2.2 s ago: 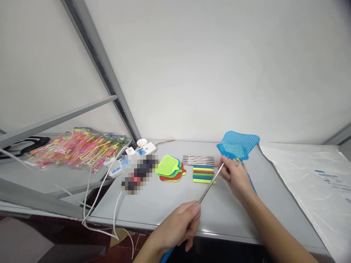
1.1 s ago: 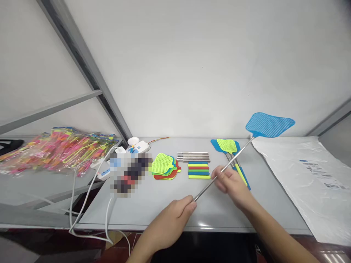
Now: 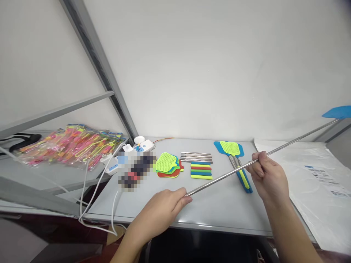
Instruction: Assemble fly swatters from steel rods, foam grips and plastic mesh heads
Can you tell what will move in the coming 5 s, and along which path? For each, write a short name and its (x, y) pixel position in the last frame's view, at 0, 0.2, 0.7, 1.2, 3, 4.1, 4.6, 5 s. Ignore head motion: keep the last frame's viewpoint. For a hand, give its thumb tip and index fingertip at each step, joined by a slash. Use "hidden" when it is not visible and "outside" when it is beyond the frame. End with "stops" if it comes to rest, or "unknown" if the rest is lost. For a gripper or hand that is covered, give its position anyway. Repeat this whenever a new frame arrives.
blue telescopic fly swatter: (257, 159) (258, 157) (263, 153) (251, 151) (206, 173) (271, 156) (250, 163) (247, 163)
left hand: (190, 196)/(182, 208) (197, 194)/(190, 202) (192, 192)/(188, 201) (186, 185)/(185, 197) (181, 187)/(181, 198) (248, 184)/(254, 187) (243, 185)/(244, 178) (243, 188)/(242, 177)
right hand: (262, 151)/(257, 160) (246, 159)/(237, 165) (252, 153)/(243, 161) (221, 161)/(212, 168) unknown

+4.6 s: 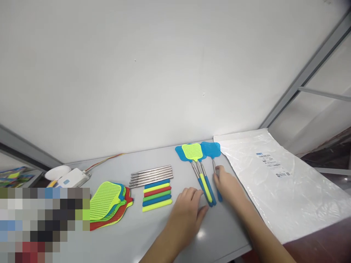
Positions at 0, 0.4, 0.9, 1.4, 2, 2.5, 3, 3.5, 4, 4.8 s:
blue telescopic fly swatter: (214, 167) (211, 169) (202, 170) (192, 178) (192, 189) stops
steel telescopic rod: (151, 169) (151, 169) (151, 169) (151, 169) (154, 173) (156, 161) (176, 172) (152, 229) (139, 234) (150, 241)
neon yellow foam grip: (157, 205) (157, 205) (157, 205) (157, 205) (157, 205) (158, 214) (159, 229) (143, 246) (152, 236) (156, 237)
left hand: (206, 207)/(207, 196) (208, 208)/(206, 193) (203, 210)/(203, 204) (170, 220)/(171, 220) (126, 233)/(131, 230) (145, 229)/(144, 229) (147, 241)/(148, 239) (148, 244)/(153, 237) (157, 235)/(160, 230) (158, 239)/(162, 235)
right hand: (216, 174)/(216, 169) (212, 178)/(212, 172) (205, 182)/(203, 176) (192, 178)/(192, 173) (137, 176)/(141, 176) (143, 164)/(145, 164) (167, 162)/(168, 175) (158, 195)/(158, 246) (123, 212)/(143, 247) (142, 226)/(134, 250)

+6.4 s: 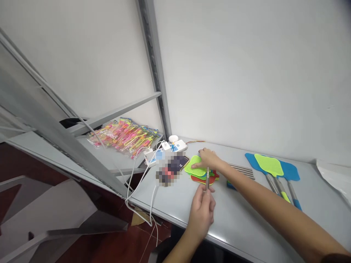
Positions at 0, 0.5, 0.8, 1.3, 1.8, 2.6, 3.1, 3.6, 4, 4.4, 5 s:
steel telescopic rod: (207, 184) (210, 184) (210, 183) (232, 189) (242, 192) (243, 193) (240, 196) (238, 194) (248, 197) (263, 199) (301, 195)
neon yellow foam grip: (205, 207) (205, 206) (205, 205) (227, 208) (237, 211) (236, 212) (234, 216) (231, 212) (241, 217) (254, 221) (260, 216)
neon yellow mesh head: (196, 166) (201, 163) (201, 160) (250, 152) (265, 154) (264, 154) (259, 158) (261, 157) (269, 158) (278, 164) outside
left hand: (209, 189)/(212, 192) (212, 189)/(214, 195) (211, 189)/(214, 195) (233, 190)/(236, 201) (243, 194)/(248, 206) (242, 195)/(249, 208) (239, 194)/(245, 209) (241, 194)/(240, 209) (248, 193)/(250, 210) (260, 198)/(265, 216) (275, 207)/(273, 226)
right hand: (191, 166)/(198, 156) (199, 154)/(202, 152) (202, 150)/(207, 152) (267, 147)/(270, 147) (289, 151)/(291, 149) (286, 150)/(290, 149) (276, 151)/(275, 147) (257, 160)/(248, 156) (265, 162)/(256, 163) (267, 180)/(259, 192) (319, 180)/(304, 192)

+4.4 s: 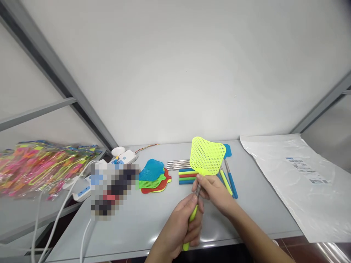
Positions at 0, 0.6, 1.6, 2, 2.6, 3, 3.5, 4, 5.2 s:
steel telescopic rod: (197, 194) (231, 175) (230, 173) (227, 178) (235, 171) (233, 183) (202, 179) (195, 184) (227, 160)
neon yellow foam grip: (191, 221) (201, 211) (148, 221) (130, 233) (159, 229) (159, 232) (166, 221) (177, 224) (226, 179)
neon yellow mesh head: (207, 156) (263, 132) (307, 121) (297, 122) (301, 100) (306, 116) (254, 129) (223, 141) (218, 132)
left hand: (196, 194)/(201, 210) (206, 197)/(209, 216) (170, 210)/(162, 227) (156, 218)/(151, 236) (180, 211)/(178, 228) (184, 211)/(185, 229) (184, 205)/(185, 222) (191, 201)/(193, 221) (216, 165)/(224, 170)
right hand: (197, 175)/(195, 189) (230, 161)/(225, 174) (228, 163)/(218, 172) (240, 159)/(233, 171) (213, 178)/(201, 178) (239, 151)/(226, 154) (238, 143)/(226, 148) (232, 139)/(224, 135) (219, 192)/(220, 196)

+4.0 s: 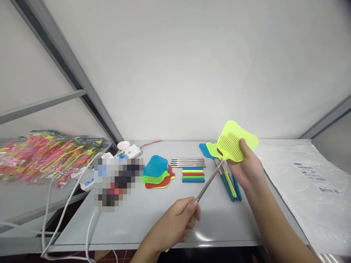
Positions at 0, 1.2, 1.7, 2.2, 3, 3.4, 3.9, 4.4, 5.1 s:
steel telescopic rod: (208, 183) (224, 166) (236, 164) (230, 164) (228, 167) stops
neon yellow foam grip: (183, 221) (227, 183) (240, 175) (232, 176) (233, 184) stops
neon yellow mesh head: (237, 141) (219, 134) (230, 145) (225, 148) (221, 150) stops
steel telescopic rod: (188, 159) (188, 159) (188, 159) (188, 159) (188, 159) (197, 145) (217, 155) (205, 172) (190, 174)
blue foam grip: (193, 180) (193, 180) (193, 180) (193, 180) (193, 180) (194, 182) (197, 196) (186, 198) (184, 197)
left hand: (196, 199)/(197, 219) (222, 165)/(230, 170) (205, 190)/(209, 192) (187, 188)/(190, 189) (186, 194)/(190, 187) (185, 192)/(187, 181) (189, 200)/(190, 199) (191, 196)/(191, 194) (186, 195)/(190, 199)
right hand: (242, 140)/(232, 135) (224, 193)/(225, 196) (240, 175)/(240, 172) (234, 177)/(235, 175) (180, 157)/(182, 158) (185, 142)/(184, 140) (215, 148)/(214, 149) (211, 154)/(208, 175) (189, 161)/(190, 182)

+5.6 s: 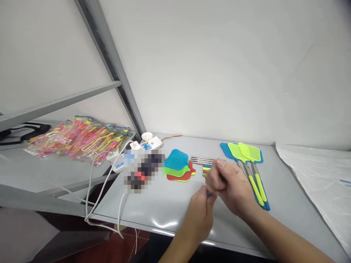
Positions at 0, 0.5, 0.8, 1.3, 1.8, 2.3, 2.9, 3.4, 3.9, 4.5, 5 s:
steel telescopic rod: (218, 180) (203, 193) (192, 188) (195, 164) (197, 159) (177, 176) (179, 178) (182, 180) (194, 186) (196, 187) (198, 188)
blue foam grip: (207, 195) (196, 209) (190, 207) (189, 181) (189, 175) (174, 198) (173, 197) (175, 200) (185, 204) (186, 205) (187, 211)
blue mesh head: (177, 159) (177, 159) (177, 159) (177, 159) (177, 159) (177, 159) (175, 161) (203, 144) (212, 159) (216, 157) (217, 157)
left hand: (212, 193)/(216, 196) (205, 202)/(212, 216) (196, 200)/(200, 212) (180, 194)/(185, 208) (179, 184)/(181, 197) (178, 178)/(182, 190) (179, 180)/(183, 194) (182, 182)/(186, 196) (194, 188)/(198, 203) (195, 189)/(199, 204) (197, 189)/(203, 205)
right hand: (217, 162)/(215, 188) (210, 165)/(213, 202) (195, 164)/(196, 194) (213, 134)/(209, 153) (212, 131)/(207, 146) (174, 147)/(167, 155) (171, 154)/(177, 150) (213, 133)/(208, 134) (222, 151)/(218, 148) (227, 150)/(224, 146) (229, 148)/(225, 145)

